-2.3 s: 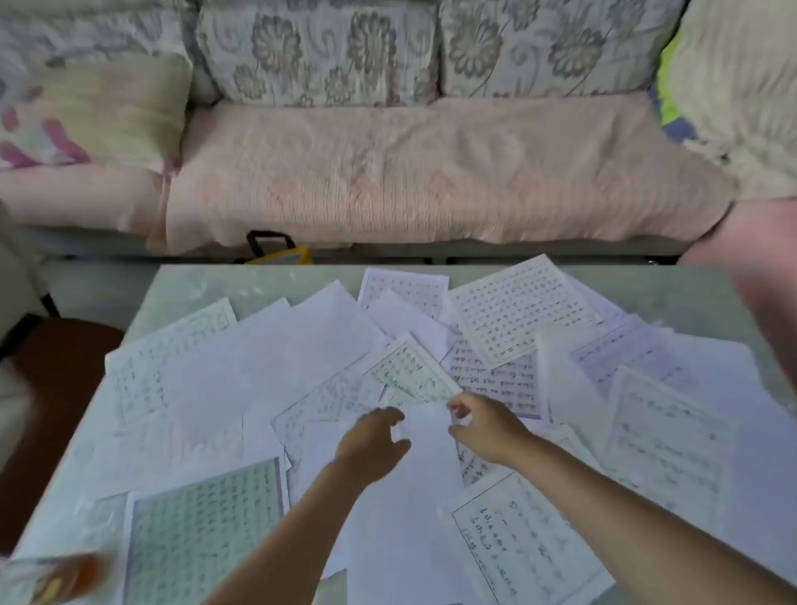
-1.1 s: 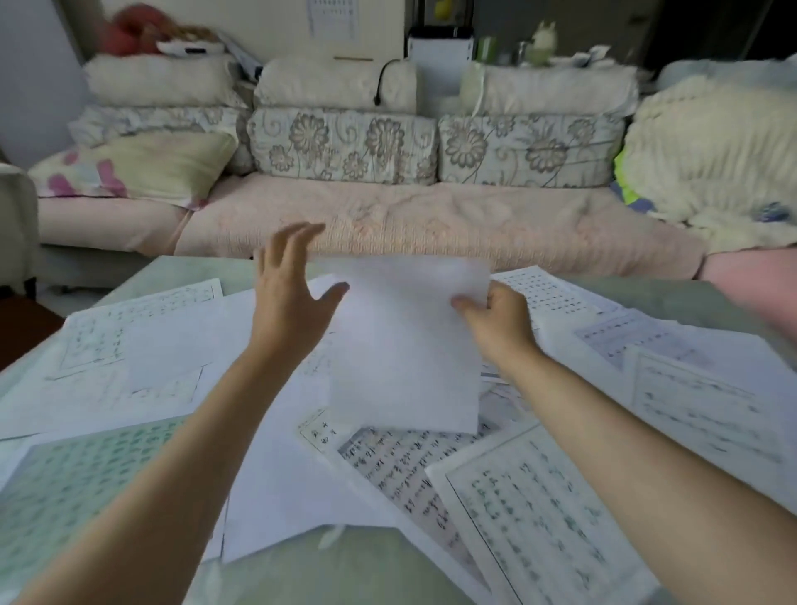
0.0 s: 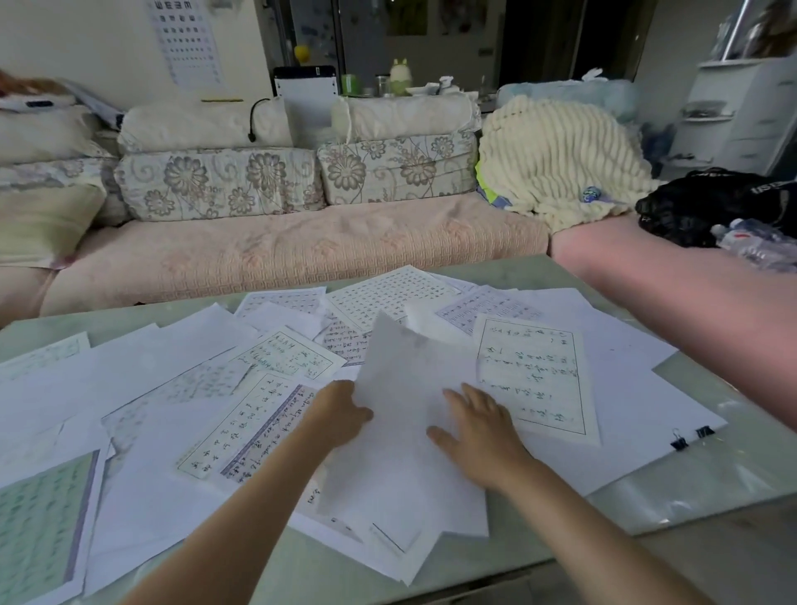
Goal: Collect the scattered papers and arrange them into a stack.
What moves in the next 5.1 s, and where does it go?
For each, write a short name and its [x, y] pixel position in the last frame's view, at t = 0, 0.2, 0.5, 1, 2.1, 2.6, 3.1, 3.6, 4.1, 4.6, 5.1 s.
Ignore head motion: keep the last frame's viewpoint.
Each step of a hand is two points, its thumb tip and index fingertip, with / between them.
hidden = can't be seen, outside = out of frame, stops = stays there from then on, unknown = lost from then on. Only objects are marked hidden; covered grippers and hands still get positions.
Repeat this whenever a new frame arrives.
blank white sheet: [405, 430] [358, 430] [358, 456] [361, 460] [361, 460] [342, 557] [335, 547] hidden hidden hidden hidden
bordered sheet with green handwriting: [533, 377] [533, 377] [526, 375] [448, 355] [373, 440] [371, 435] [370, 414] [393, 430] [373, 414] [293, 450] [254, 456]
bordered sheet with green handwriting: [398, 543] [422, 397] [415, 386] [415, 386] [415, 386] [263, 504] [266, 504] [265, 480] [264, 456] hidden hidden
purple-bordered handwritten sheet: [271, 437] [271, 437] [271, 437] [271, 437] [271, 437] [330, 457] [389, 478] [448, 500] [213, 482] [280, 443] [335, 410]
character grid practice sheet: [234, 424] [234, 424] [234, 424] [234, 424] [234, 424] [234, 424] [251, 451] [272, 485] [310, 491] [358, 497] [358, 497]
left hand: [368, 408]/[357, 402] [302, 417]/[300, 409] [339, 414]/[323, 369] [395, 357]/[413, 390] [311, 425]/[297, 426] [317, 423]/[309, 407] [275, 413]/[268, 392] [310, 426]/[293, 432] [239, 406]/[247, 405] [213, 438]/[206, 417] [161, 431]/[164, 428]
right hand: [432, 424]/[445, 385] [473, 407]/[478, 379] [474, 416]/[498, 383] [436, 406]/[444, 422] [386, 448]/[390, 395] [383, 426]/[402, 374] [386, 408]/[389, 392] [410, 432]/[413, 397] [402, 410]/[394, 393] [316, 414]/[329, 371] [324, 372]/[344, 344]

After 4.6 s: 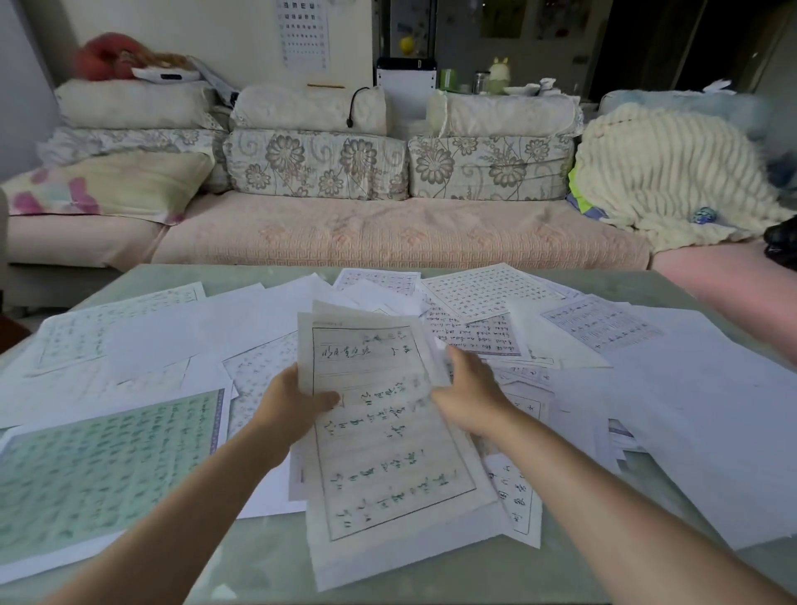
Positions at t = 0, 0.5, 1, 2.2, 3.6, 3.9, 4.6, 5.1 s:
bordered sheet with green handwriting: [384, 427] [345, 425] [342, 402] [402, 387] [436, 435] [438, 446] [469, 414] [368, 414]
purple-bordered handwritten sheet: [404, 414] [456, 392] [439, 400] hidden hidden hidden hidden hidden
character grid practice sheet: [517, 480] [517, 480] [517, 480] [517, 480] [473, 542] hidden hidden hidden
blank white sheet: [271, 489] [271, 489] [271, 489] [271, 489] [271, 489] [271, 489] [340, 461] [277, 465]
left hand: [339, 396]/[332, 375] [290, 381]/[292, 378] [276, 359]/[269, 358] [339, 369]/[317, 360] [358, 382]/[360, 376] [304, 400]/[320, 366] [322, 382]/[317, 379] [301, 402]/[276, 436]
right hand: [436, 392]/[446, 352] [445, 352]/[463, 327] [478, 396]/[501, 322] [454, 358]/[448, 349] [440, 372]/[444, 348] [449, 379]/[441, 362] [507, 373]/[499, 369] [426, 400]/[424, 389]

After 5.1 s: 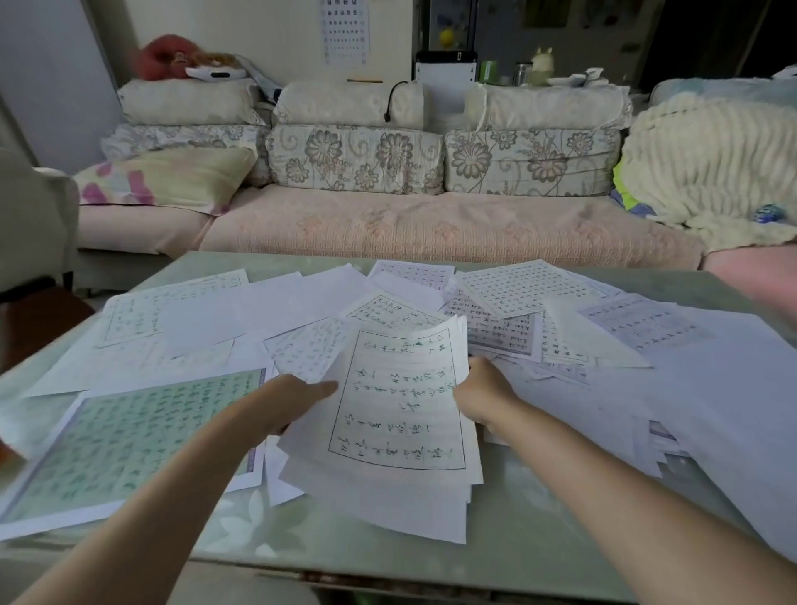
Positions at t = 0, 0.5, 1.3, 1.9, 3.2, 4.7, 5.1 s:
bordered sheet with green handwriting: [401, 399] [367, 375] [423, 318] [429, 371] [354, 395] stops
bunch of white sheets: [573, 418] [573, 418] [573, 418] [573, 418] [591, 410] [487, 435] [450, 436]
left hand: [338, 384]/[312, 414] [323, 365]/[321, 351] [377, 305]/[353, 284] [368, 349]/[359, 345] [541, 385]/[548, 384] [424, 385]/[428, 364] [403, 386]/[396, 369]
right hand: [458, 390]/[455, 379] [438, 377]/[462, 351] [480, 321]/[485, 286] [491, 375]/[483, 364] [601, 408]/[585, 399] [553, 404]/[586, 363] [500, 408]/[506, 391]

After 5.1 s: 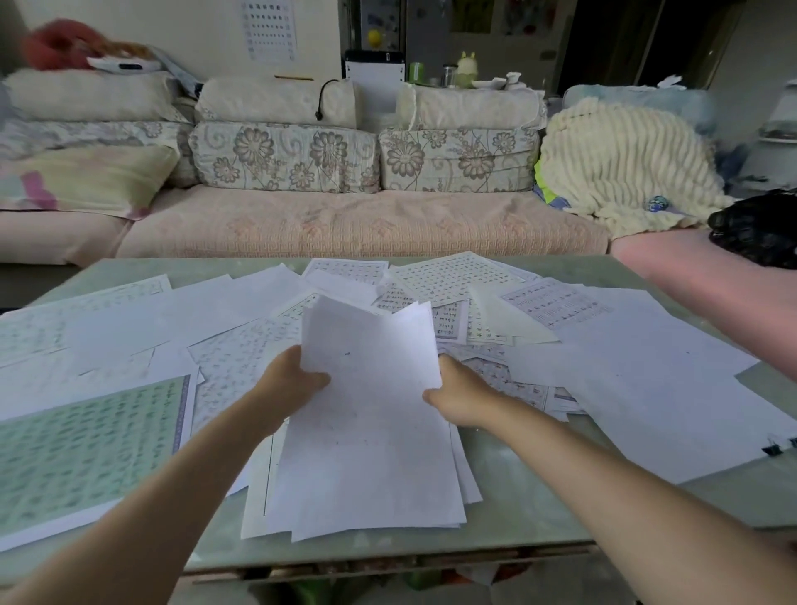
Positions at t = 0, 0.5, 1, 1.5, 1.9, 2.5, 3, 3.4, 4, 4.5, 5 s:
bunch of white sheets: [371, 418] [337, 388] stops
white sheet with ink specks: [629, 343] [629, 343] [629, 343] [625, 335] [553, 359] [551, 388] [547, 417] [545, 418] [556, 432] [557, 374] [548, 337]
blank white sheet: [691, 424] [691, 424] [681, 431] [664, 425] [583, 448] [569, 480] [607, 510] [659, 444] [675, 540] [583, 447] hidden
lavender printed practice sheet: [554, 303] [554, 303] [554, 303] [554, 303] [554, 303] [554, 303] [554, 303] [554, 303] [554, 303] [583, 323] [615, 344]
left hand: [331, 377]/[325, 362] [432, 364]/[426, 330] [617, 434]/[602, 374] [549, 390]/[562, 389] [499, 433]/[504, 412] [542, 386]/[495, 348] [535, 397]/[490, 356] [542, 409]/[488, 351] [528, 367]/[522, 359] [518, 316]/[513, 318] [506, 296]/[509, 289]
right hand: [424, 389]/[431, 373] [524, 363]/[523, 337] [632, 396]/[652, 364] [652, 378]/[629, 378] [591, 408]/[566, 394] [618, 409]/[639, 375] [599, 398]/[633, 362] [640, 369]/[690, 338] [641, 333]/[634, 353] [614, 320]/[610, 311] [596, 321]/[621, 301]

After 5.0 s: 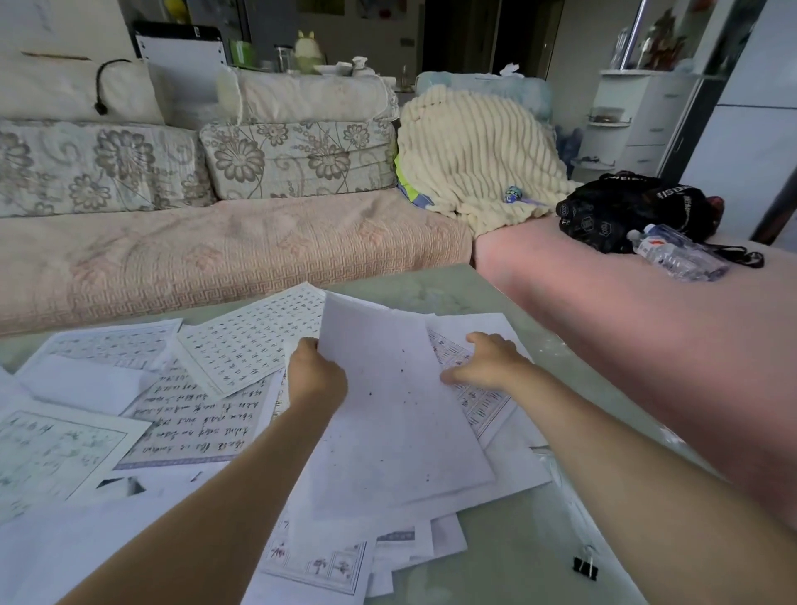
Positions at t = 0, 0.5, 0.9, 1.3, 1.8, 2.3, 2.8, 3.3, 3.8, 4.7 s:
white sheet with ink specks: [389, 405] [405, 397] [471, 396] [471, 395] [456, 391] [372, 411] [342, 388] [286, 367] [290, 404] outside
lavender printed practice sheet: [473, 387] [475, 350] hidden hidden hidden hidden hidden hidden hidden hidden
thin off-white sheet: hidden hidden [358, 362] [369, 364] [360, 407] [330, 529] [417, 433] [391, 312] hidden hidden
left hand: [320, 368]/[326, 355] [326, 376]/[332, 364] [383, 381]/[365, 354] [412, 408]/[391, 366] [359, 406]/[364, 410] [321, 406]/[306, 414] [291, 411]/[288, 391] [207, 414]/[197, 387] [206, 466]/[206, 440] outside
right hand: [441, 377]/[471, 338] [468, 359]/[464, 372] [545, 394]/[553, 385] [518, 400]/[541, 392] [503, 397]/[505, 390] [413, 416]/[452, 377] [406, 408]/[420, 387] [370, 395]/[367, 376] [376, 423]/[375, 406] outside/[189, 595]

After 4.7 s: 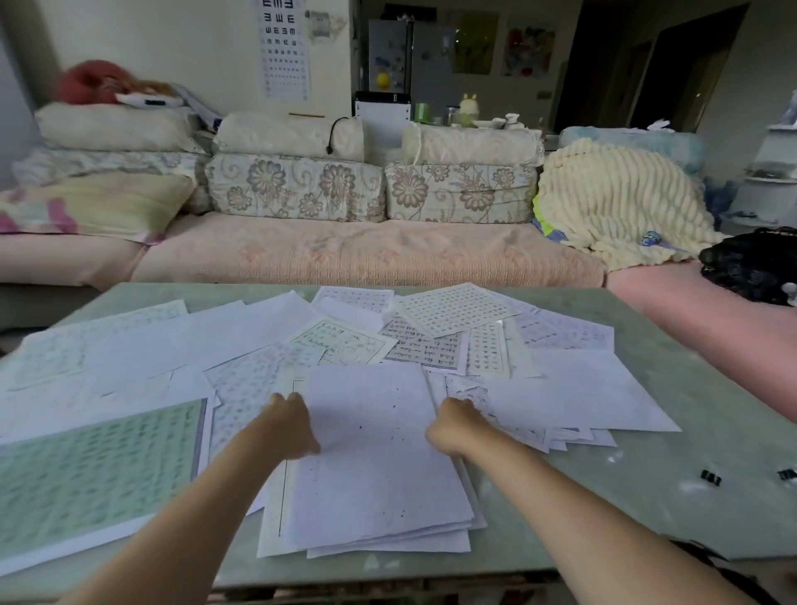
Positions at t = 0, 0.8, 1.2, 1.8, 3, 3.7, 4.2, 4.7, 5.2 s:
white sheet with ink specks: [374, 452] [378, 414] stops
character grid practice sheet: [451, 308] [451, 308] [451, 308] [451, 308] [528, 332] [522, 368] [572, 399] [572, 401] [554, 410]
purple-bordered handwritten sheet: [426, 344] [426, 344] [426, 344] [426, 344] [524, 403] [573, 432] hidden hidden hidden
character grid practice sheet: [488, 347] [488, 347] [488, 347] [505, 353] [459, 353] [473, 350] [502, 375] [506, 360] [461, 325]
left hand: [317, 443]/[295, 410] [506, 397]/[497, 366] [523, 378]/[502, 355] [523, 361]/[518, 355] [538, 385]/[531, 342] [558, 391]/[560, 399] [506, 373]/[484, 347] [494, 359]/[488, 355] [413, 276]/[414, 284]
right hand: [441, 430]/[446, 419] [532, 419]/[551, 389] [560, 382]/[556, 366] [528, 354]/[531, 363] [564, 380]/[570, 380] [567, 380]/[568, 376] [628, 402]/[622, 386] [640, 407]/[635, 400] [617, 398]/[602, 390]

